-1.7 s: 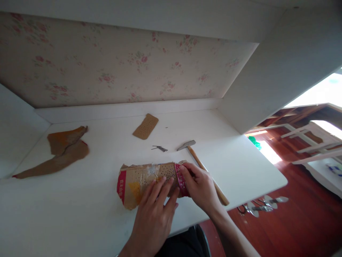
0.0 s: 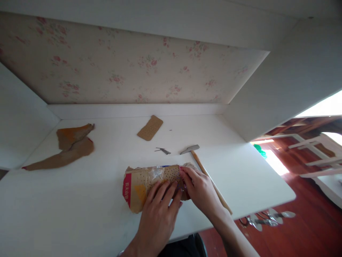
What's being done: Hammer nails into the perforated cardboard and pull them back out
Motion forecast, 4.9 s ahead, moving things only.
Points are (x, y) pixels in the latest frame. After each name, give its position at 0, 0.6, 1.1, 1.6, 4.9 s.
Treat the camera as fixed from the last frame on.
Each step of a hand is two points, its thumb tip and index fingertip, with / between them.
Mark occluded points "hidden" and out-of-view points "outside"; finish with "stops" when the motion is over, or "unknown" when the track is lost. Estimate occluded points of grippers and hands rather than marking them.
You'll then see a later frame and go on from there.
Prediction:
left hand: (179, 201)/(184, 190) (179, 201)/(183, 191) (174, 181)/(178, 182) (181, 176)/(186, 173) (179, 177)/(182, 182)
right hand: (184, 172)/(178, 172) (185, 173)/(178, 171) (183, 173)/(180, 181) (185, 175)/(180, 181) unknown

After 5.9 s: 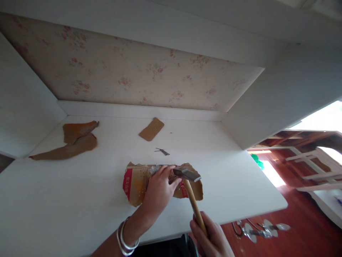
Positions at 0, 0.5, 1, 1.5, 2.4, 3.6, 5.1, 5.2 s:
wooden-handled hammer: (192, 198) (192, 195) (193, 192) (193, 188) (195, 188) (223, 182) (219, 194) (219, 193)
left hand: (177, 179)/(176, 170) (176, 181)/(172, 161) (177, 182)/(172, 161) (177, 182)/(173, 161) (176, 180)/(172, 160) (169, 164)/(169, 169) unknown

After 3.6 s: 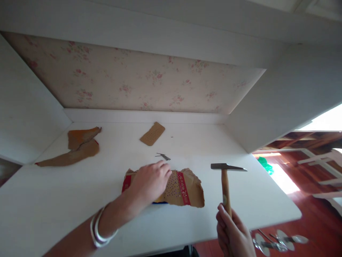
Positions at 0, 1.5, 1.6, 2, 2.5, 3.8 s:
wooden-handled hammer: (226, 189) (223, 202) (223, 201) (218, 197) (214, 197) (213, 197)
right hand: (220, 204)/(221, 216) (218, 218)/(220, 231) (218, 218)/(220, 231) (213, 209)/(215, 223) (209, 210)/(209, 222) (209, 213)/(206, 218)

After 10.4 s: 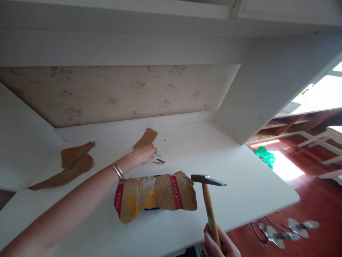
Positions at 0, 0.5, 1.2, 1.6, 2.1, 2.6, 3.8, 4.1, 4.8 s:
wooden-handled hammer: hidden hidden (202, 197) (199, 198) (199, 199) (196, 201) (195, 203) stops
small metal nail: (158, 155) (156, 156) (169, 174) (171, 182) (172, 184) (172, 183) (169, 187) stops
left hand: (153, 156)/(155, 155) (152, 154)/(153, 157) (164, 179)/(168, 176) (166, 188)/(174, 184) (167, 190)/(174, 186) (169, 190)/(174, 184) (166, 189)/(170, 189) (167, 190)/(172, 190) (167, 191)/(172, 190)

